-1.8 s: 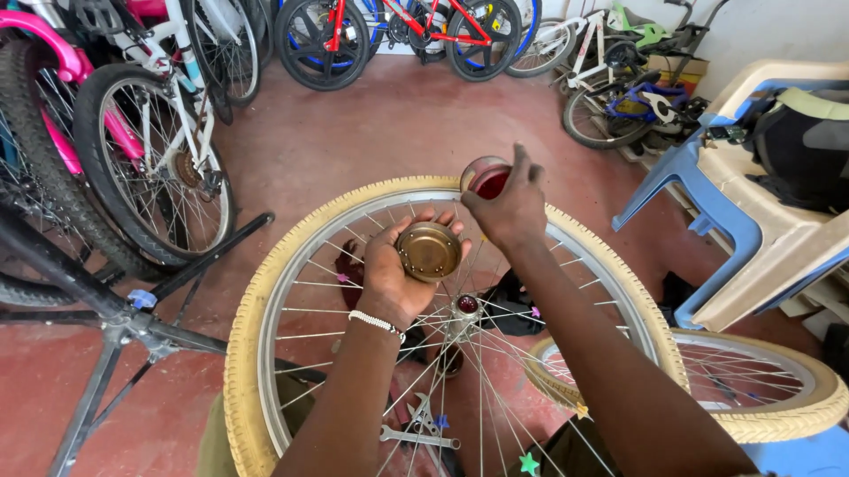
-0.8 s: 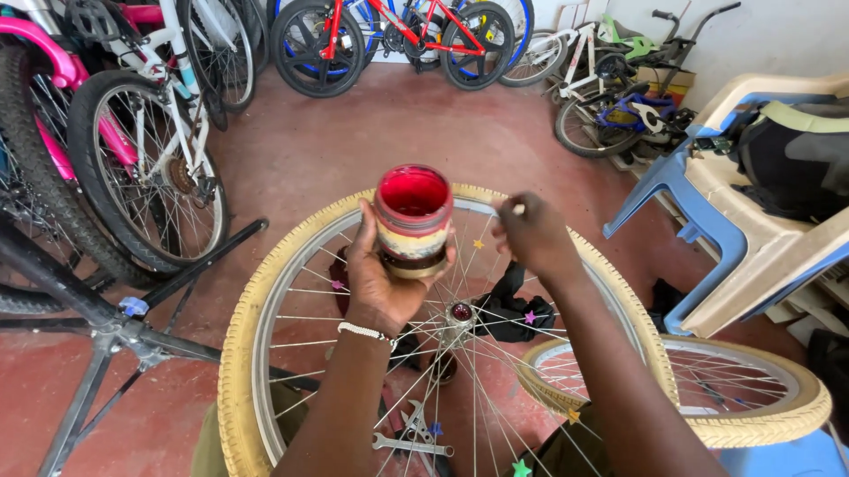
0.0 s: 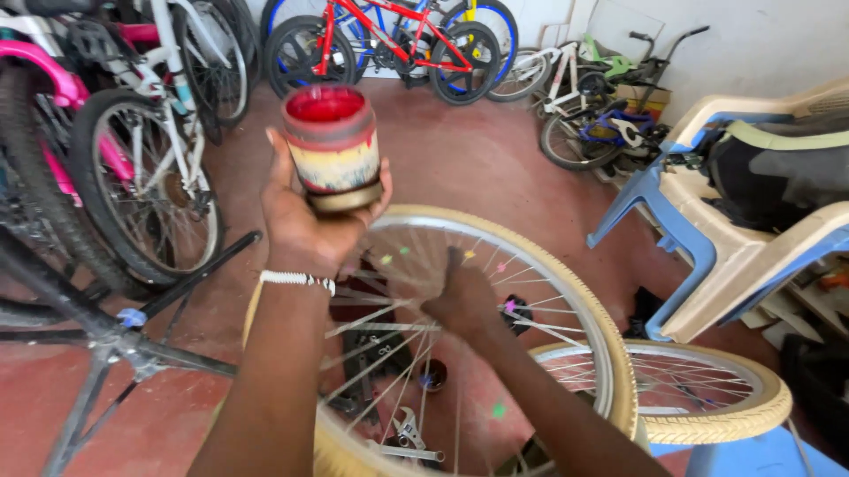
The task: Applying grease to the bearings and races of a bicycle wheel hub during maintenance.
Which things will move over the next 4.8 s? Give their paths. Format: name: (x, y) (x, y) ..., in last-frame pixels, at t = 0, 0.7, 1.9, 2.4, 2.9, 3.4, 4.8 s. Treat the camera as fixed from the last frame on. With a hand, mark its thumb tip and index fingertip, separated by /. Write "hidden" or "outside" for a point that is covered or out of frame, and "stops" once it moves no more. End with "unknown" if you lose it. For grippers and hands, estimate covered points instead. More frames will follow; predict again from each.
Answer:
red grease jar: (330, 139) (327, 126) (384, 220) (386, 220) (404, 230) (401, 228) (390, 222)
brass-colored jar lid with ball bearings: (345, 199) (349, 177) (381, 263) (382, 262) (399, 274) (400, 276) (389, 267)
bicycle wheel with tan tire and star spoke beads: (435, 331) (489, 242) (443, 304) (442, 320) (442, 305) stops
left hand: (265, 117)/(332, 133) (267, 111)/(333, 121) (339, 201)/(375, 210) (346, 189)/(375, 212) (366, 200)/(401, 221) (358, 202)/(408, 216) (343, 202)/(376, 211)
right hand: (425, 308)/(455, 251) (517, 248)/(523, 242) (454, 313)/(445, 304) (459, 341)/(437, 322) unknown

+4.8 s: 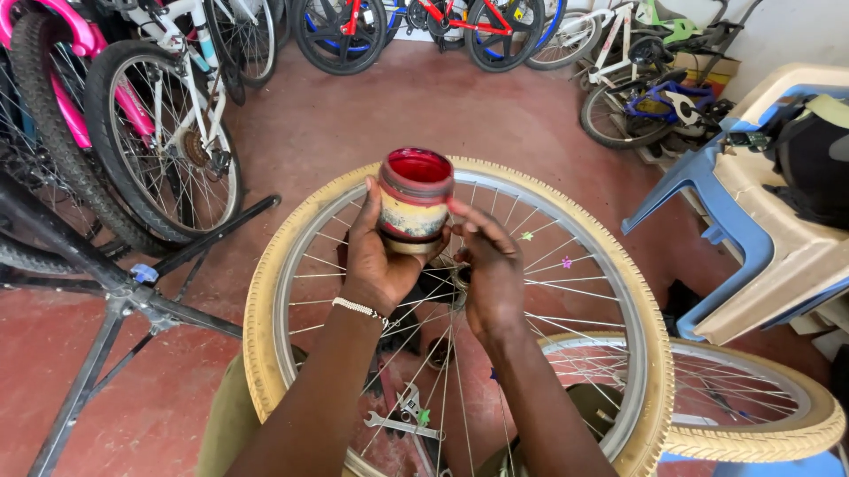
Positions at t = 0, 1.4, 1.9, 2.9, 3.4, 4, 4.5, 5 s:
red grease jar: (415, 195) (494, 207) (491, 212) (495, 203) (494, 211) (499, 199) stops
left hand: (366, 170)/(401, 182) (395, 174)/(432, 173) (390, 172)/(429, 175) (402, 175)/(434, 191) (408, 181)/(435, 200) (382, 171)/(428, 197) (371, 181)/(431, 197) (380, 185)/(431, 197)
right hand: (466, 229)/(459, 200) (502, 227)/(555, 199) (495, 247)/(544, 191) (499, 248)/(494, 232) (496, 242)/(490, 246) (513, 229)/(513, 218) (484, 222)/(459, 209) (471, 238)/(439, 231)

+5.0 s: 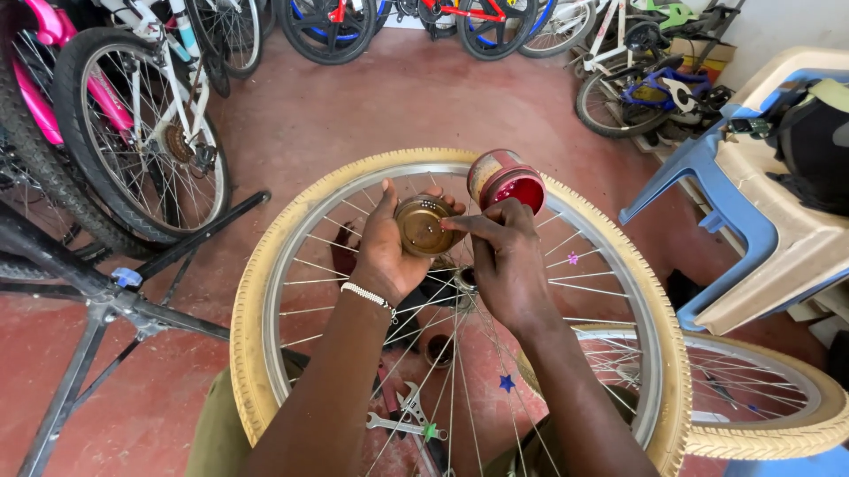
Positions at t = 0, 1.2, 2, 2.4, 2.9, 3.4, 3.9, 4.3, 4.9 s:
left hand: (379, 175)/(434, 187) (373, 174)/(420, 187) (374, 170)/(419, 185) (373, 168)/(416, 184) (379, 163)/(421, 182) (390, 170)/(428, 189) stops
right hand: (480, 229)/(446, 223) (506, 262)/(483, 263) (504, 282)/(480, 283) (504, 289)/(477, 291) (491, 257)/(471, 241) (480, 233)/(444, 220) (480, 243)/(444, 229) (478, 243)/(442, 238) (473, 249)/(455, 228)

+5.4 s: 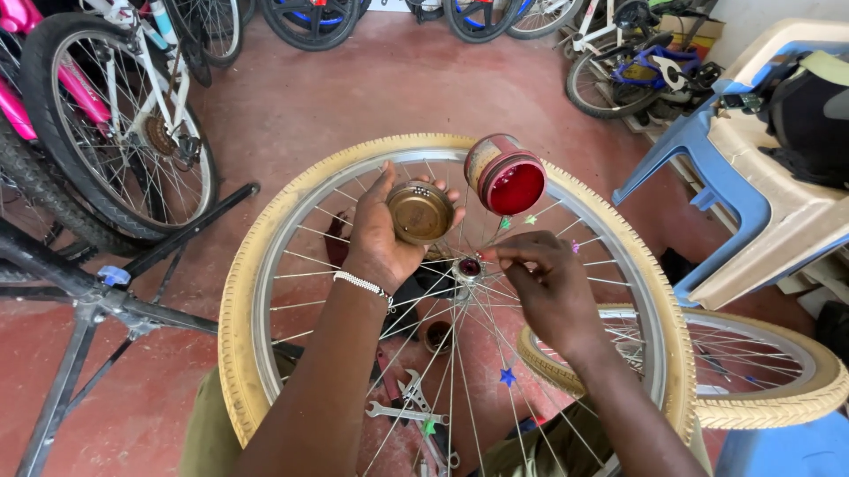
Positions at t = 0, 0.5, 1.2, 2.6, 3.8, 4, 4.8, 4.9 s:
brass-colored jar lid with ball bearings: (418, 212) (418, 212) (417, 213) (431, 214) (441, 218) (442, 217) (432, 214) (431, 213)
left hand: (382, 158)/(419, 178) (380, 162)/(414, 177) (380, 162)/(414, 177) (402, 151)/(435, 173) (418, 154)/(443, 180) (420, 154)/(443, 180) (406, 154)/(436, 175) (402, 152)/(436, 173)
right hand: (504, 267)/(490, 257) (472, 296)/(468, 267) (477, 300)/(458, 269) (515, 233)/(511, 206) (494, 249)/(481, 215) (491, 249)/(486, 215) (499, 247)/(501, 182) (505, 244)/(505, 185)

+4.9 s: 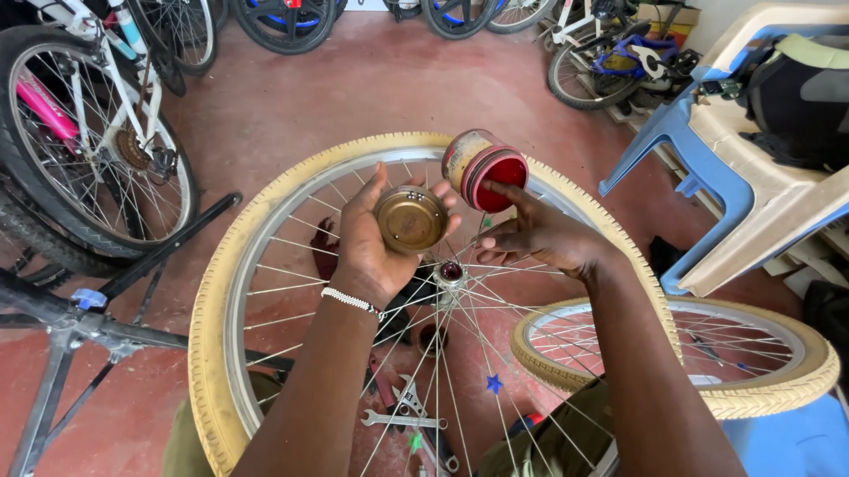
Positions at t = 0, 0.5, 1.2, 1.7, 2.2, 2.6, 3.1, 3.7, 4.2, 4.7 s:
red grease jar: (486, 171) (479, 171) (469, 165) stops
brass-colored jar lid with ball bearings: (410, 220) (410, 221) (408, 220) (416, 222) (410, 224) (412, 223) (413, 223) (415, 222) (405, 219) (389, 217)
left hand: (376, 159)/(413, 178) (369, 161)/(412, 177) (362, 169)/(416, 183) (364, 170)/(418, 185) (364, 169)/(417, 185) (367, 169)/(418, 186) (364, 172)/(415, 186) (360, 174)/(412, 186) (356, 166)/(408, 178) (342, 168)/(387, 177)
right hand: (487, 247)/(485, 186) (501, 194)/(502, 209) (418, 221)/(412, 202) (432, 208)/(428, 197) (417, 229)/(422, 214) (416, 223)/(430, 214) (425, 213)/(433, 214) (434, 210)/(434, 230) (445, 199)/(455, 216) (471, 273)/(462, 257)

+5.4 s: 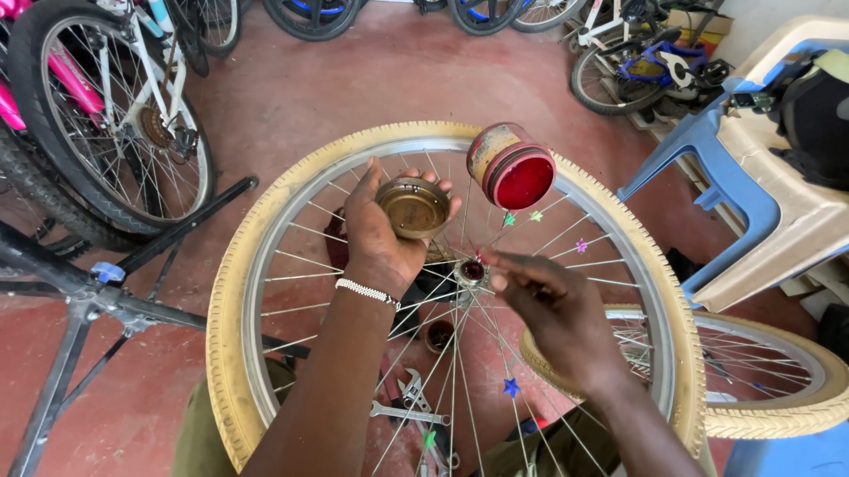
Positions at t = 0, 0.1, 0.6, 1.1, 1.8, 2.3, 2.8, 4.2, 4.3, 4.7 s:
brass-colored jar lid with ball bearings: (411, 208) (412, 210) (415, 208) (416, 208) (419, 207) (421, 209) (437, 212) (443, 212) stops
left hand: (365, 161)/(405, 174) (365, 162)/(404, 174) (368, 160)/(407, 174) (370, 160)/(409, 171) (374, 159)/(414, 171) (378, 158)/(416, 171) (402, 145)/(442, 168) (412, 145)/(449, 167) (414, 145)/(451, 168) (420, 145)/(454, 168)
right hand: (497, 289)/(484, 256) (499, 274)/(483, 250) (537, 270)/(485, 263) (558, 268)/(488, 272) (528, 282)/(490, 275) (507, 283)/(484, 246) (513, 222)/(515, 206) (503, 214)/(517, 209) (505, 216)/(514, 209) (501, 222)/(515, 207)

